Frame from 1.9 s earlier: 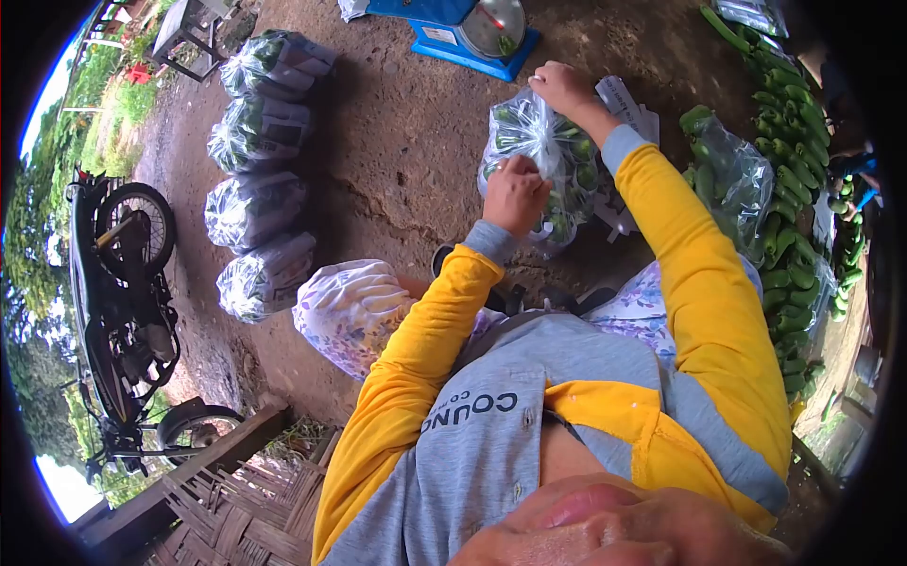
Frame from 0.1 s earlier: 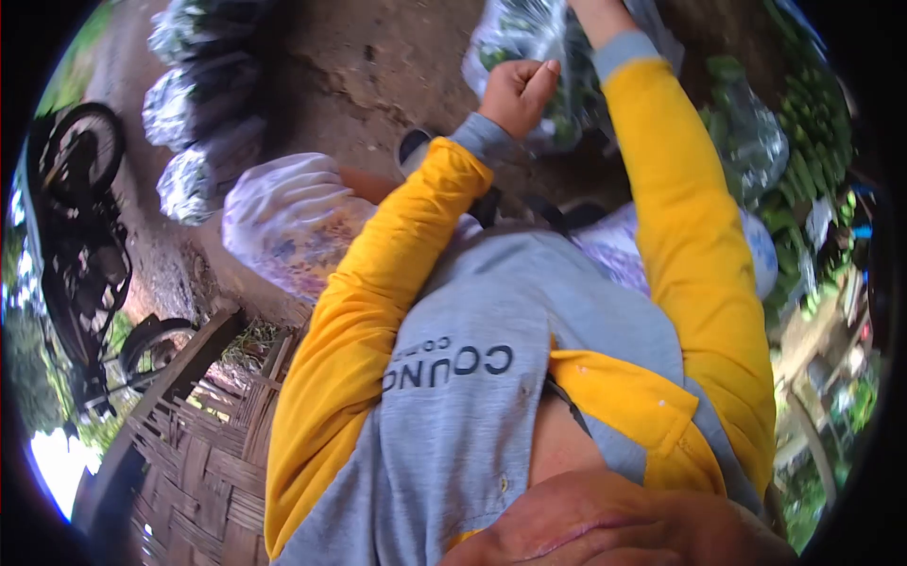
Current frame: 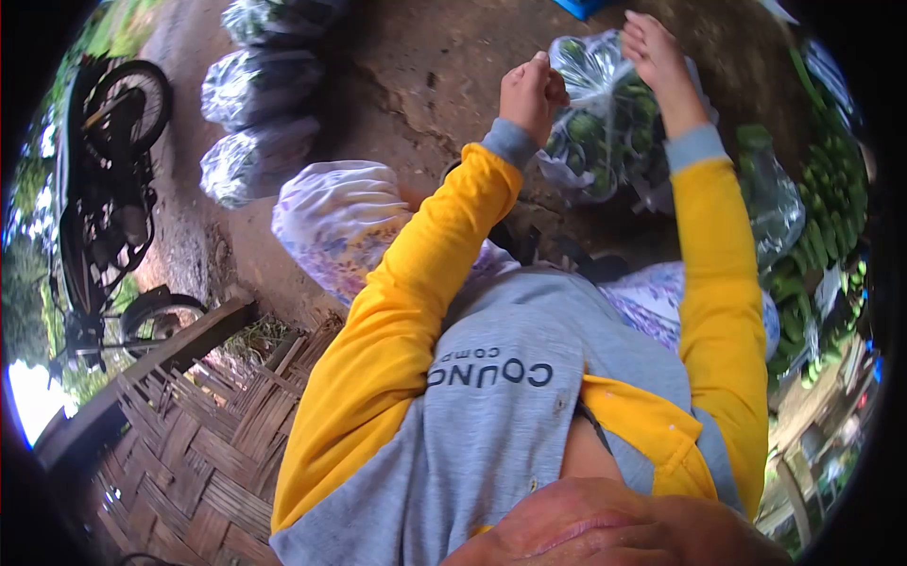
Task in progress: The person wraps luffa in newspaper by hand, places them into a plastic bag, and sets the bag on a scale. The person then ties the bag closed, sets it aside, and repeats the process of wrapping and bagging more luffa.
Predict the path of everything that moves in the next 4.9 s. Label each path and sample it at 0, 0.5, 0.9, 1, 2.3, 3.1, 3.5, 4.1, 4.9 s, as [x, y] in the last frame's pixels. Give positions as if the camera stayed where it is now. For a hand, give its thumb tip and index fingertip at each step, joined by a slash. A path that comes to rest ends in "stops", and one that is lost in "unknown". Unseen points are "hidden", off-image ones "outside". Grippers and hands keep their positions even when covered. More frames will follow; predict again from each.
clear plastic bag filled with wrapped luffa: [602, 120] [594, 144] [591, 142] [589, 146] [593, 138] [594, 138] [594, 124] stops
left hand: [552, 59]/[558, 86] [607, 48]/[579, 40] [605, 62]/[606, 70] [618, 79]/[612, 80] [607, 93]/[608, 83] [605, 83]/[607, 73] [601, 122]/[600, 120] [618, 111]/[599, 84] [596, 100]/[588, 95]
right hand: [637, 22]/[637, 30] [601, 78]/[596, 84] [662, 73]/[650, 66] [665, 68]/[650, 60] [622, 90]/[612, 75] [619, 81]/[601, 71] [615, 79]/[616, 73] [646, 100]/[636, 102] [649, 101]/[649, 84]

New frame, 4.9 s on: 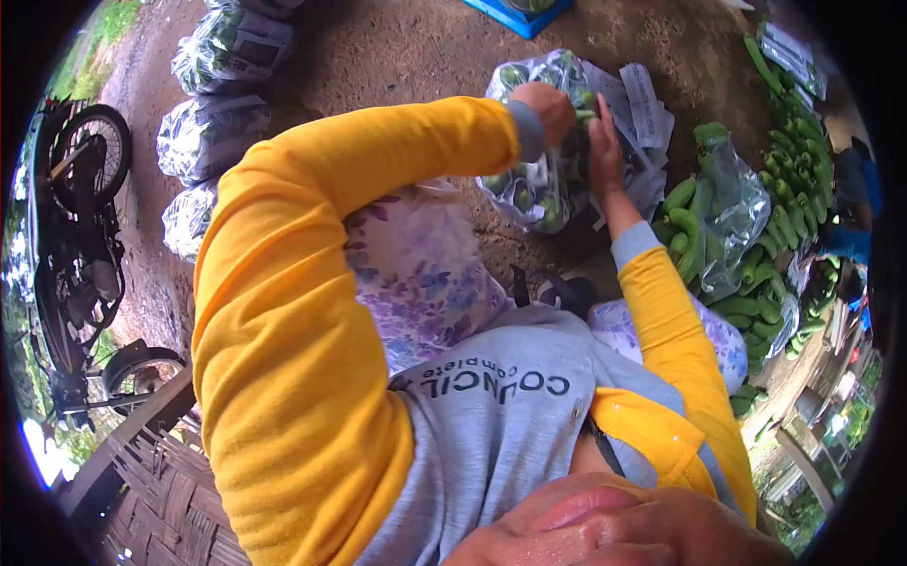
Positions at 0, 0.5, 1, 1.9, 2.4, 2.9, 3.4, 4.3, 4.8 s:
clear plastic bag filled with wrapped luffa: [541, 147] [509, 130] [476, 117] [236, 388] [219, 324] [215, 292] [206, 315] stops
empty clear plastic bag: [731, 212] [731, 212] [731, 212] hidden hidden [740, 210] [738, 213] [736, 216] [789, 121]
left hand: [546, 129]/[537, 125] [498, 100]/[488, 94] [432, 106]/[421, 86] [199, 394]/[194, 402] [183, 342]/[177, 347] [196, 286]/[194, 291] [170, 133]/[159, 119] [637, 185]/[662, 156] [682, 129]/[723, 39]
right hand: [601, 124]/[600, 104] [552, 146]/[528, 134] [508, 139]/[481, 138] [618, 58]/[620, 60] [678, 102]/[678, 102] [721, 235]/[726, 228] [739, 245]/[738, 245] [716, 272]/[710, 272] [682, 152]/[667, 138]

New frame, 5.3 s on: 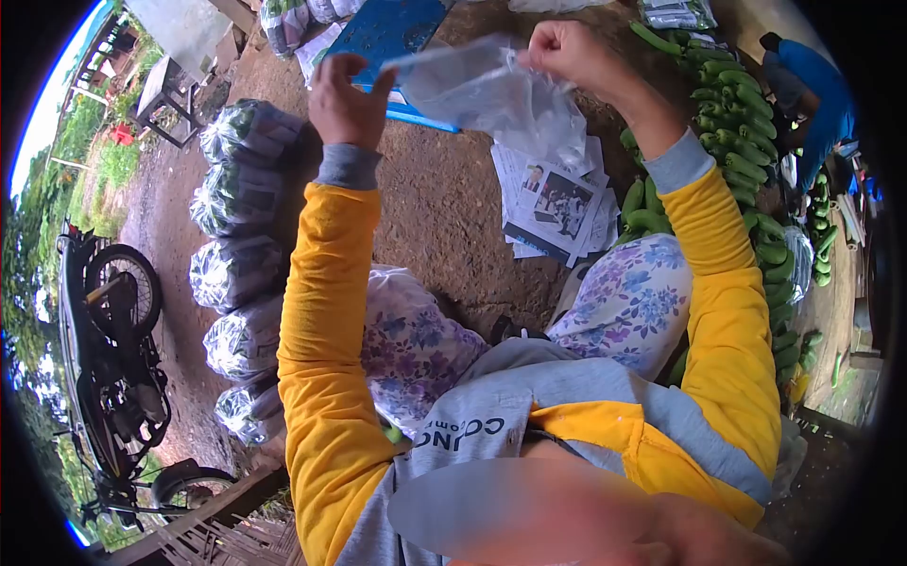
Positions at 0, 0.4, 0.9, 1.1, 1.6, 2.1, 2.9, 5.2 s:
empty clear plastic bag: [496, 96] [493, 116] [477, 127] [468, 116] [454, 147] [424, 149] [399, 150] [421, 164]
left hand: [406, 67]/[381, 70] [422, 68]/[442, 73] [399, 55]/[421, 61] [348, 61]/[368, 59] [368, 131]/[368, 123] [333, 172]/[335, 164] [294, 177]/[304, 165] [318, 168]/[305, 156]
right hand: [522, 60]/[531, 58] [466, 85]/[495, 85] [507, 55]/[532, 65] [572, 51]/[588, 55] [526, 89]/[515, 101] [545, 116]/[535, 125] [502, 107]/[500, 109] [529, 25]/[518, 4]

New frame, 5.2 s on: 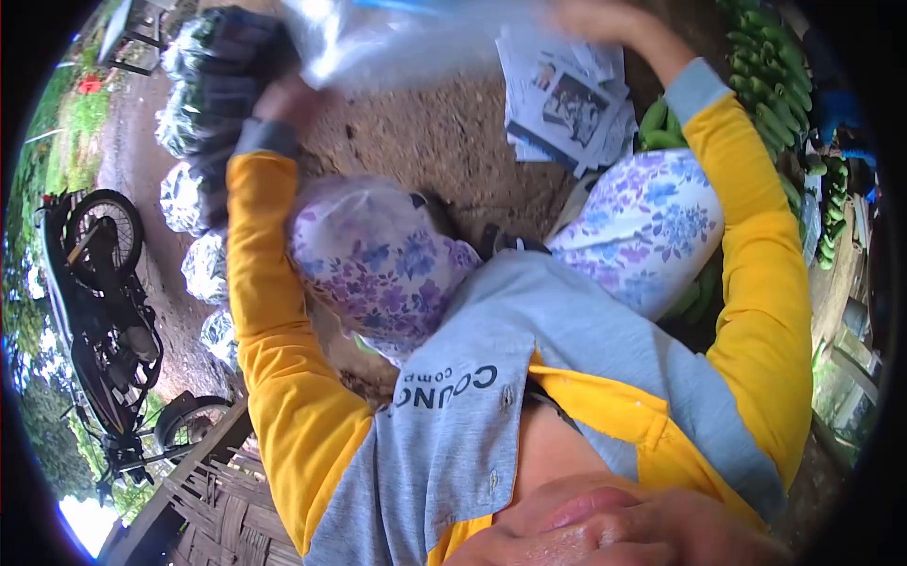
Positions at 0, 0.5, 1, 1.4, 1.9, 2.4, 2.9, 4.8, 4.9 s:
empty clear plastic bag: [411, 40] [434, 76] [400, 106] [378, 121] [336, 78] [362, 112] [342, 108] [365, 101] [365, 101]
newspaper sheets with black-and-white photo: [567, 105] [567, 105] [553, 103] [559, 115] [553, 100] [503, 24] stops
left hand: [283, 58]/[268, 48] [339, 132]/[332, 133] [351, 167]/[343, 157] [322, 168]/[304, 164] [284, 97]/[265, 87] [348, 187]/[345, 176] [290, 38]/[280, 35] outside outside

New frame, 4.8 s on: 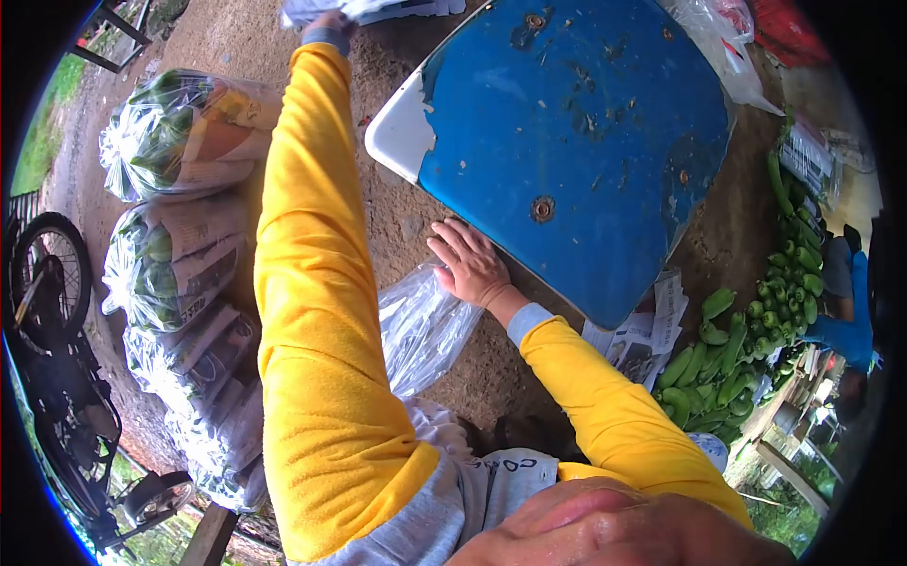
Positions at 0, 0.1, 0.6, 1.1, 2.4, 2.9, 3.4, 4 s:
newspaper-wrapped luffa: [666, 311] [666, 311] [666, 311] [666, 311] [666, 318] [641, 267] [711, 247] [609, 363]
newspaper stack with green hexagon print: [366, 8] [380, 12] [372, 2] [396, 8] [454, 561] [582, 404] [612, 332] [620, 336]
left hand: [346, 30]/[340, 27] [349, 25]/[321, 33] [361, 18]/[311, 25] [371, 10]/[350, 9] [351, 559]/[341, 550] [528, 437]/[528, 417] [588, 364]/[580, 340] [648, 489]/[653, 445]
right hand: [442, 269]/[436, 242] [441, 269]/[436, 241] [447, 279]/[443, 250] [442, 276]/[438, 247] [683, 350]/[686, 333] [669, 325]/[684, 305] [737, 307]/[725, 293] [645, 505]/[632, 462]

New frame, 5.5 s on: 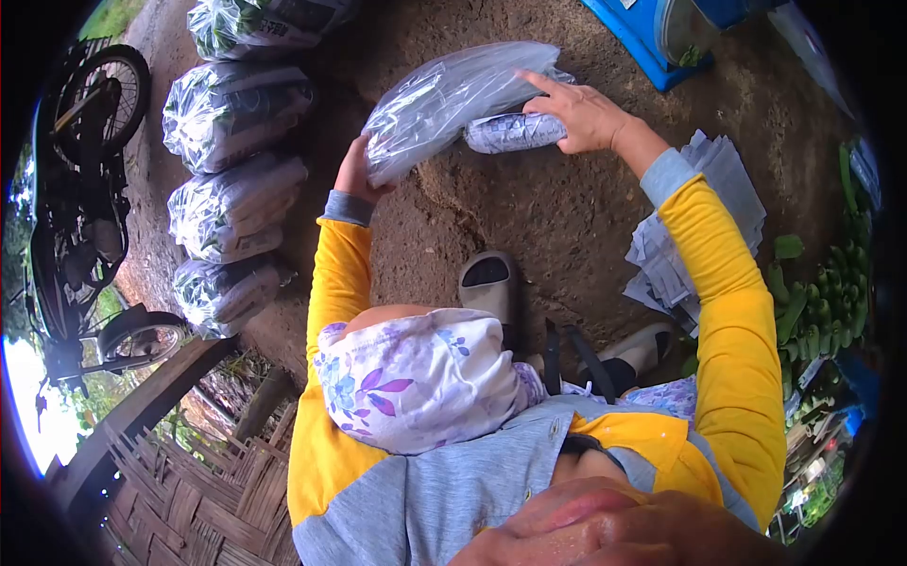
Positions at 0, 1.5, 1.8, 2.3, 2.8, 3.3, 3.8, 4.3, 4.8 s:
empty clear plastic bag: [451, 102] [501, 107] [495, 108] [506, 109] [499, 111] stops
newspaper-wrapped luffa: [516, 133] [496, 187] [477, 179] [491, 187] [481, 185] stops
long green luffa: hidden hidden hidden hidden hidden [770, 379] [788, 398] [732, 261] [705, 244]
left hand: [365, 134]/[385, 135] [447, 178]/[446, 156] [449, 178]/[420, 142] [483, 207]/[462, 152] [454, 153]/[445, 111] [681, 242]/[708, 219] [647, 242]/[664, 209] [657, 248]/[680, 234] [674, 242]/[676, 239]
right hand: [564, 133]/[533, 108] [501, 207]/[507, 175] [486, 199]/[490, 163] [539, 229]/[541, 195] [811, 445]/[809, 441] [770, 379]/[762, 389] [783, 438]/[788, 435] [723, 260]/[738, 228] [703, 257]/[710, 245]

